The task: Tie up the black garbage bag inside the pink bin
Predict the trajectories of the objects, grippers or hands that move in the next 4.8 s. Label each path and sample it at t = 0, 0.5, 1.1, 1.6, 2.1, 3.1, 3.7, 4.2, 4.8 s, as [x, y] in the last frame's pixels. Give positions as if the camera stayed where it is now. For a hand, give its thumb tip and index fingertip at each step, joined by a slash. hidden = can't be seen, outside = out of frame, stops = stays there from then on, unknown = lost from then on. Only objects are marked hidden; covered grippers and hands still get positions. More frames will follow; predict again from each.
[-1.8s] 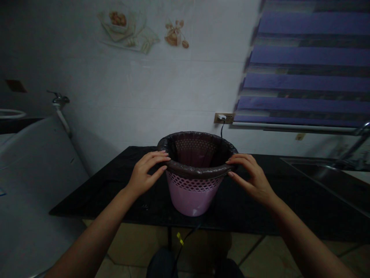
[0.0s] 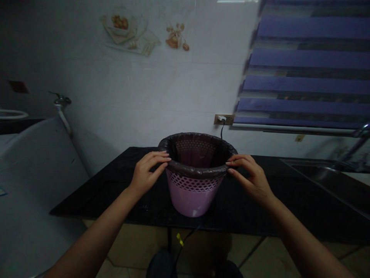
left hand: [166, 163]/[170, 161] [166, 162]/[170, 161] [167, 161]/[171, 160] [167, 160]/[170, 158] [165, 158]/[169, 156] [166, 157]/[169, 156] [163, 159]/[166, 154] [159, 155]/[162, 152] [158, 146]/[162, 145]
right hand: [228, 168]/[227, 166] [228, 168]/[228, 167] [229, 167]/[227, 166] [231, 166]/[230, 165] [233, 164]/[232, 163] [235, 161]/[232, 160] [233, 164]/[231, 159] [240, 156]/[235, 156] [240, 148]/[236, 150]

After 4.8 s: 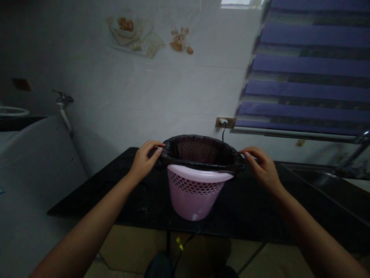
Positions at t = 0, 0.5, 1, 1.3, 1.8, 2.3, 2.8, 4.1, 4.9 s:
left hand: [161, 148]/[165, 147] [166, 142]/[168, 143] [168, 137]/[171, 138] [171, 134]/[172, 137] [172, 133]/[173, 136] [175, 133]/[175, 135] [175, 132]/[174, 133] [177, 138]/[176, 140] [176, 139]/[177, 143]
right hand: [244, 152]/[239, 154] [239, 148]/[236, 149] [233, 142]/[230, 145] [230, 141]/[228, 145] [227, 141]/[226, 144] [222, 138]/[222, 142] [220, 137]/[217, 138] [218, 140]/[219, 145] [218, 140]/[217, 145]

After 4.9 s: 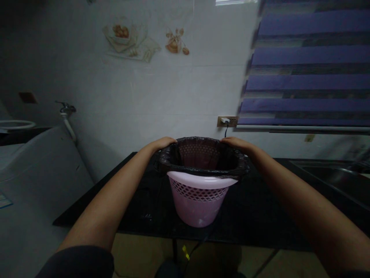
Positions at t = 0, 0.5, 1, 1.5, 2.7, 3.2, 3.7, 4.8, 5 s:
left hand: [176, 142]/[177, 147] [177, 142]/[178, 144] [177, 142]/[178, 145] [177, 142]/[178, 144] [176, 142]/[178, 142] [176, 141]/[178, 142] [176, 142]/[178, 140] stops

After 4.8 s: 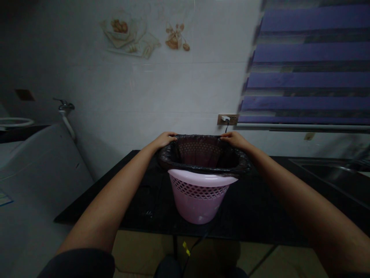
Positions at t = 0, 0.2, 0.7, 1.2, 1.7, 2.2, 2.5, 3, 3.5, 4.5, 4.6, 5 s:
left hand: [177, 139]/[180, 137] [177, 139]/[181, 137] [177, 138]/[181, 137] [177, 138]/[180, 137] [176, 138]/[177, 138] [175, 135]/[175, 139] [169, 130]/[174, 139] [166, 136]/[170, 146] unknown
right hand: [221, 139]/[217, 140] [221, 139]/[217, 139] [221, 137]/[216, 137] [221, 135]/[217, 136] [223, 135]/[219, 137] [225, 136]/[222, 140] [228, 135]/[224, 140] [231, 140]/[225, 143] [234, 147]/[229, 150] [238, 162]/[235, 165] [238, 163]/[237, 166] [241, 164]/[241, 168]

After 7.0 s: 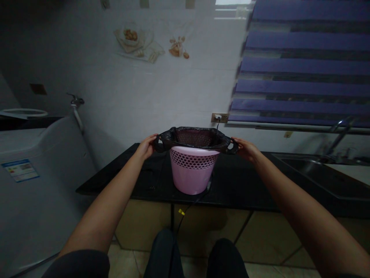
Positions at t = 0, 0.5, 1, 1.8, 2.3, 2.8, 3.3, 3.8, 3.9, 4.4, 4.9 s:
left hand: [157, 138]/[158, 134] [158, 135]/[159, 131] [158, 131]/[159, 127] [156, 123]/[157, 118] [155, 120]/[157, 116] [155, 116]/[157, 112] [158, 111]/[159, 107] [158, 106]/[160, 101] [157, 104]/[160, 99] [158, 101]/[160, 97] [157, 97]/[159, 93]
right hand: [234, 141]/[231, 137] [235, 138]/[232, 134] [237, 134]/[234, 131] [238, 126]/[238, 123] [244, 121]/[243, 118] [246, 117]/[245, 115] [244, 114]/[245, 111] [246, 109]/[245, 107] [246, 108]/[245, 107] [247, 105]/[246, 104] [247, 102]/[247, 101]

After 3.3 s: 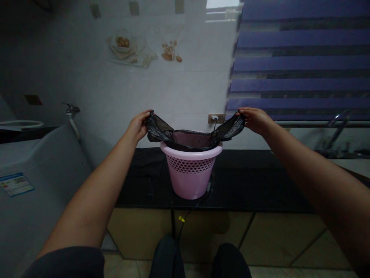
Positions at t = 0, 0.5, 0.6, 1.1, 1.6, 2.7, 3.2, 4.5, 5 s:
black garbage bag: [192, 142] [191, 142] [191, 143] [191, 142] [191, 141] [192, 138] [193, 137] stops
left hand: [151, 114]/[152, 110] [150, 109]/[152, 104] [150, 107]/[152, 102] [150, 104]/[152, 99] [149, 100]/[151, 96] [144, 98]/[145, 96] [143, 99]/[144, 97] [138, 105]/[139, 102] [138, 106]/[140, 103]
right hand: [239, 112]/[239, 109] [240, 107]/[239, 106] [240, 106]/[239, 105] [241, 104]/[240, 103] [241, 100]/[240, 99] [248, 99]/[248, 97] [250, 100]/[250, 98] [253, 106]/[254, 104] [253, 106]/[253, 105]

